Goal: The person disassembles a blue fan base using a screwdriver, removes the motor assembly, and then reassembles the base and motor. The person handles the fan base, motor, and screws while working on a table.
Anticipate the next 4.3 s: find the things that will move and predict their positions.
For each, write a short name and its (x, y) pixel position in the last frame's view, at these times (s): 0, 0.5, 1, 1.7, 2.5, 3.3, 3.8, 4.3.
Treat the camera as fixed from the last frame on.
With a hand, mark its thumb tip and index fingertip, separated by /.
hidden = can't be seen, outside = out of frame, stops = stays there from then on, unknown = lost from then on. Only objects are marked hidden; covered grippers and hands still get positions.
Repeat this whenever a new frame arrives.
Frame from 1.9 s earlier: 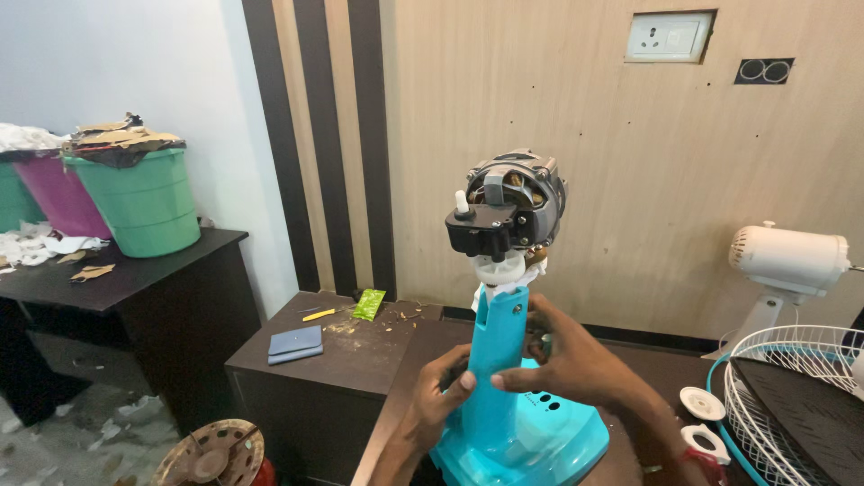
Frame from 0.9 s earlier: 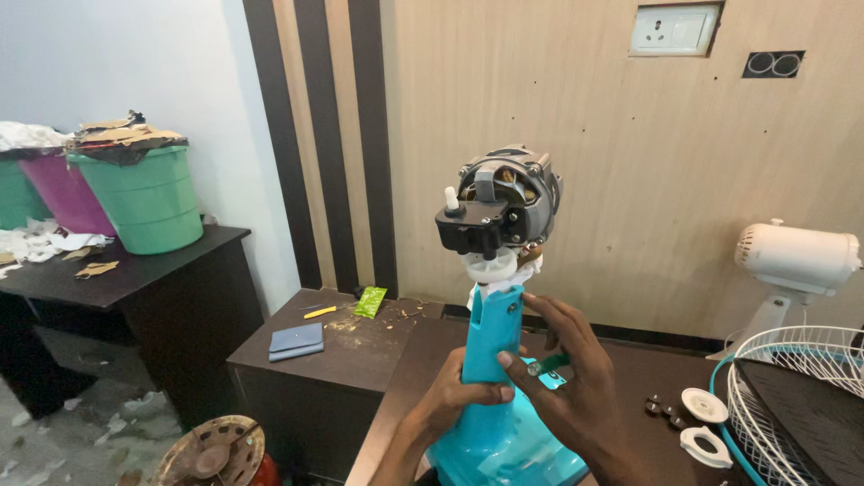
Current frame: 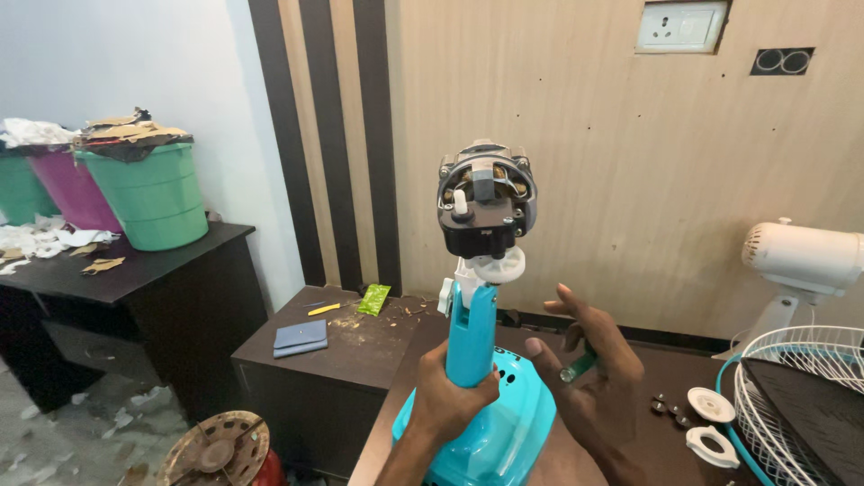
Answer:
blue table fan base with exposed motor: (471, 335) (473, 330) (475, 330) (509, 328) (522, 331) (526, 329) stops
green-handled screwdriver: (581, 366) (584, 355) (531, 323) (539, 320) (567, 318) (666, 338) (607, 309) (612, 302)
left hand: (498, 374)/(489, 361) (496, 369)/(467, 343) (496, 392)/(497, 345) (540, 355)/(515, 331) (556, 340)/(505, 324) (569, 346)/(506, 320) (567, 348)/(506, 316) (559, 350)/(507, 322)
right hand: (526, 347)/(564, 287) (529, 330)/(599, 261) (475, 316)/(546, 261) (504, 330)/(510, 307) (538, 328)/(523, 300) (680, 287)/(616, 283) (540, 310)/(584, 289) (535, 298)/(601, 279)

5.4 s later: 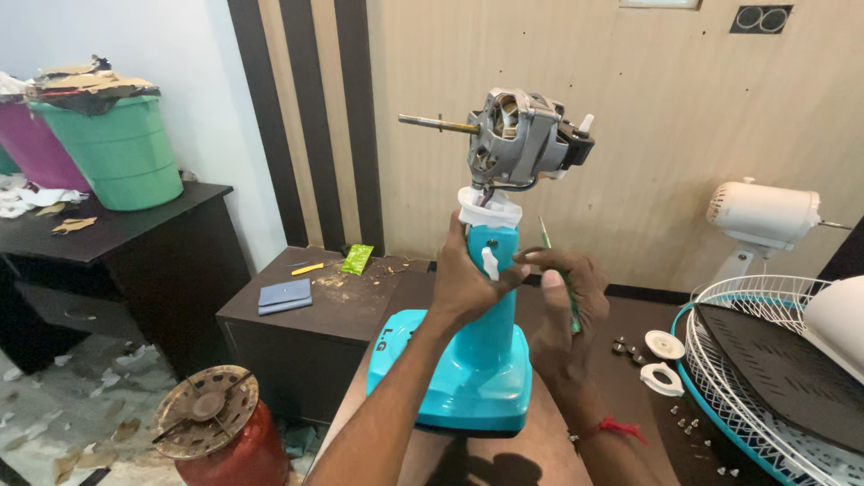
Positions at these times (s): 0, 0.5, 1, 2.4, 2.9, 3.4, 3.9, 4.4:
blue table fan base with exposed motor: (491, 277) (508, 268) stops
green-handled screwdriver: (562, 281) (554, 276) (542, 300) (548, 285) (542, 285) (530, 260) (532, 266) (537, 268)
left hand: (527, 266)/(487, 213) (530, 253)/(499, 221) (545, 260)/(507, 229) (539, 266)/(505, 235) (534, 272)/(507, 227) (533, 282)/(517, 237) (527, 288)/(514, 230) (524, 289)/(516, 235)
right hand: (550, 275)/(533, 258) (518, 276)/(530, 255) (525, 291)/(543, 288) (531, 266)/(541, 268) (514, 264)/(535, 266) (533, 274)/(547, 269) (516, 272)/(549, 259) (520, 271)/(551, 260)

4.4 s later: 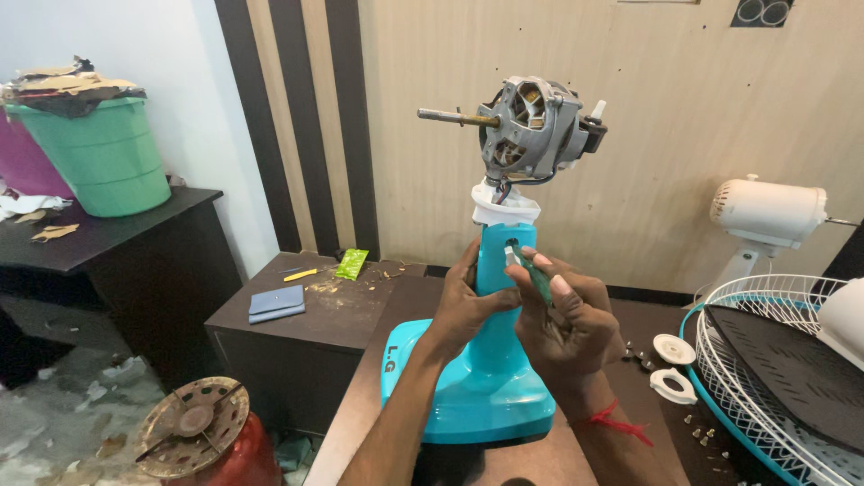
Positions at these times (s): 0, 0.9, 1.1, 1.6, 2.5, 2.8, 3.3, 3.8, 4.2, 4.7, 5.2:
green-handled screwdriver: (536, 277) (565, 256) (576, 238) (539, 284) (525, 288) (538, 283) (535, 281) (536, 277) (535, 283) (522, 290) (522, 284)
right hand: (518, 280)/(551, 268) (544, 250)/(604, 238) (550, 235)/(612, 205) (514, 271)/(536, 282) (509, 286)/(531, 287) (533, 282)/(556, 270) (515, 295)/(563, 296) (544, 288)/(562, 300) (520, 289)/(564, 311) (521, 293)/(531, 310) (517, 295)/(537, 309)

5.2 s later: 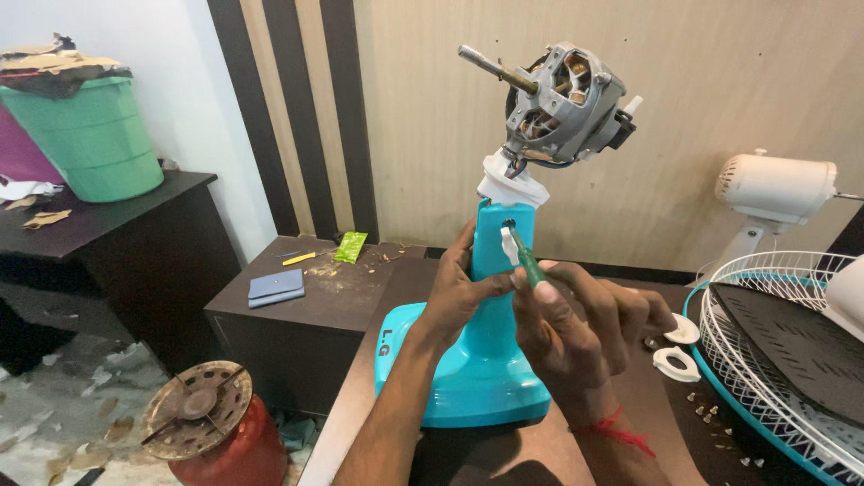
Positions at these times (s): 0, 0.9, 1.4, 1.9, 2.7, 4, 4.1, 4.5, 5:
green-handled screwdriver: (528, 263) (546, 264) (537, 271) (526, 272) (526, 268) (528, 268) (526, 266) (529, 262) (528, 276)
left hand: (522, 279)/(506, 215) (523, 277)/(506, 217) (522, 281)/(504, 215) (495, 229)/(505, 224) (481, 232)/(501, 211) (486, 250)/(486, 200) stops
right hand: (522, 275)/(545, 288) (530, 268)/(577, 297) (525, 273)/(569, 283) (517, 272)/(551, 296) (518, 272)/(545, 285) (530, 276)/(554, 290) (539, 275)/(551, 290) (520, 274)/(537, 285) (506, 286)/(542, 290)

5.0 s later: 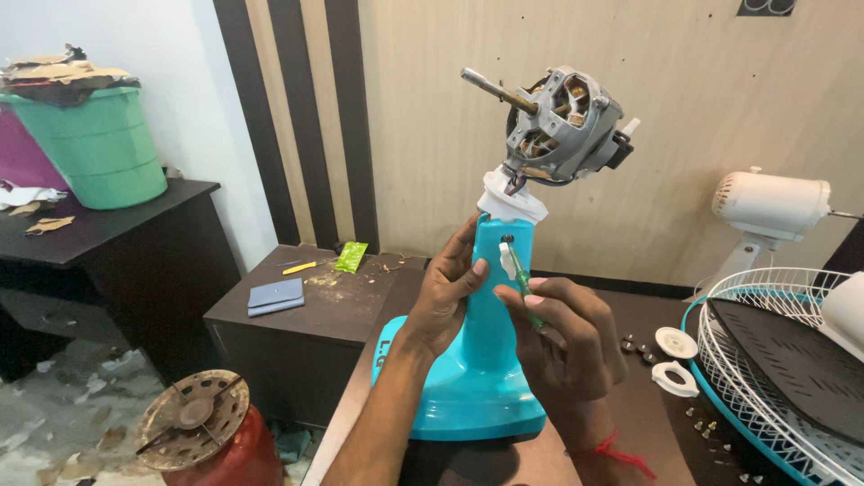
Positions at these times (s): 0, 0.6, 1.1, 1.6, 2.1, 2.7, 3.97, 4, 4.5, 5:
green-handled screwdriver: (527, 288) (523, 285) (525, 274) (533, 284) (527, 283) (522, 279) (529, 273) (530, 274) (534, 276) (544, 282)
right hand: (505, 297)/(541, 302) (511, 291)/(532, 276) (514, 289)/(532, 288) (544, 294)/(559, 303) (515, 296)/(538, 303) (511, 301)/(526, 303) (549, 294)/(543, 297) (546, 293)/(544, 296) (532, 289)/(547, 292) (551, 294)/(570, 292)

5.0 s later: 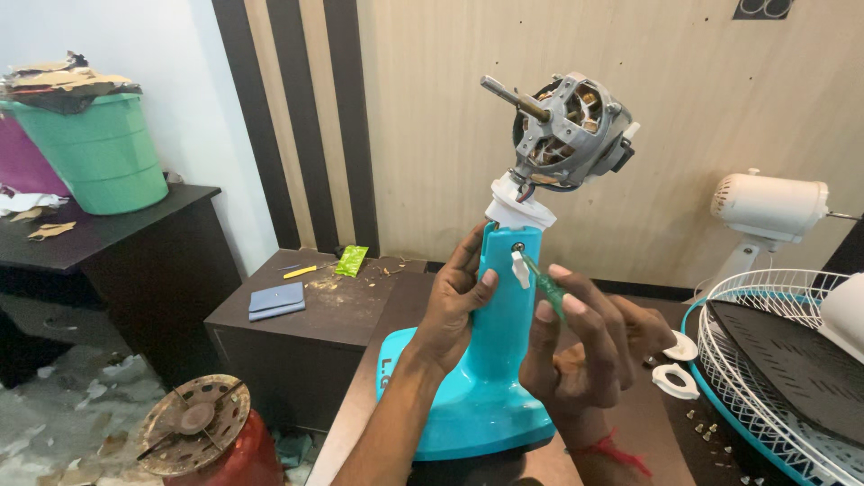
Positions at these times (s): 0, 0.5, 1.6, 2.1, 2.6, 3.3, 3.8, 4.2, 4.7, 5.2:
green-handled screwdriver: (545, 285) (559, 283) (541, 283) (530, 275) (557, 286) (542, 301) (555, 297) (534, 280) (532, 280) (554, 294)
left hand: (496, 274)/(491, 221) (495, 275)/(489, 222) (472, 227)/(485, 220) stops
right hand: (552, 297)/(570, 296) (573, 283)/(590, 282) (535, 291)/(564, 294) (550, 295)/(550, 293) (553, 290)/(580, 285) (528, 296)/(553, 289) (552, 287)/(583, 280) (523, 292)/(551, 293) (543, 297)/(553, 291) (549, 292)/(587, 303)

